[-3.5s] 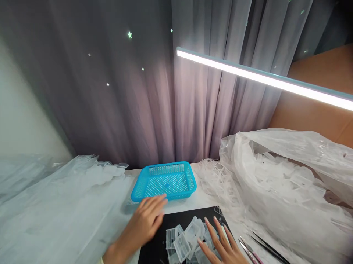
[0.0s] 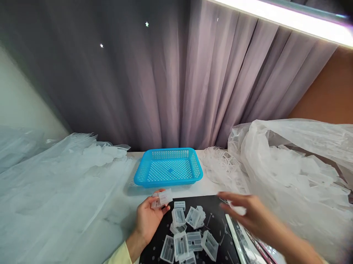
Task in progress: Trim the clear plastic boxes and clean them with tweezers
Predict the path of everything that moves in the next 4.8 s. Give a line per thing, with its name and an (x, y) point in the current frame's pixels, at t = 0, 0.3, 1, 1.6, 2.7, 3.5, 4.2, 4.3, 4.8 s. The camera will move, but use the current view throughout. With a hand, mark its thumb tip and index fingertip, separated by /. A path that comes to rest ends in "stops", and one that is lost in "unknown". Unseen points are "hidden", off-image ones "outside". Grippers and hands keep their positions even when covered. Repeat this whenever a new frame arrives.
small bunch of clear plastic boxes: (162, 199) (161, 201) (158, 207) (157, 209) (163, 205) (164, 205) (172, 213) (168, 215) (211, 239)
bunch of clear plastic boxes: (188, 217) (185, 222) (185, 210) (181, 225) (230, 204) hidden hidden hidden hidden
left hand: (160, 197)/(163, 191) (162, 198)/(162, 192) (158, 201)/(159, 194) (155, 191)/(160, 194) (160, 192)/(165, 193) (162, 194)/(166, 193) (170, 197)/(175, 199) (173, 202)/(178, 203) outside/(193, 229)
right hand: (230, 200)/(222, 192) (197, 230)/(178, 207) (181, 201)/(183, 201) (194, 221)/(179, 228) (230, 188)/(231, 198) (283, 144)/(286, 141) (192, 206)/(187, 183) (168, 228)/(158, 204) (212, 245)/(200, 233)

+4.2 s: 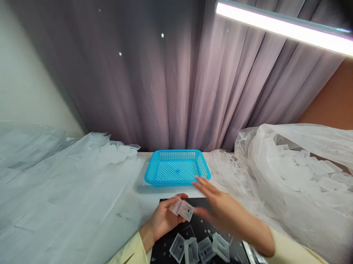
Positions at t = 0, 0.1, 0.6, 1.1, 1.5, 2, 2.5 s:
small bunch of clear plastic boxes: (182, 209) (180, 210) (222, 235) (213, 246) (228, 226) outside outside
small bunch of clear plastic boxes: (184, 249) (184, 249) (184, 249) (193, 250) (196, 257) (179, 223) (171, 223)
left hand: (180, 194)/(185, 196) (184, 198)/(189, 200) outside/(204, 224) outside/(201, 259) (197, 257)/(197, 262) (175, 203)/(181, 212) (171, 203)/(181, 210)
right hand: (202, 203)/(197, 181) (181, 222)/(171, 199) (223, 241)/(211, 229) (215, 260)/(203, 250) (225, 229)/(221, 217) outside outside

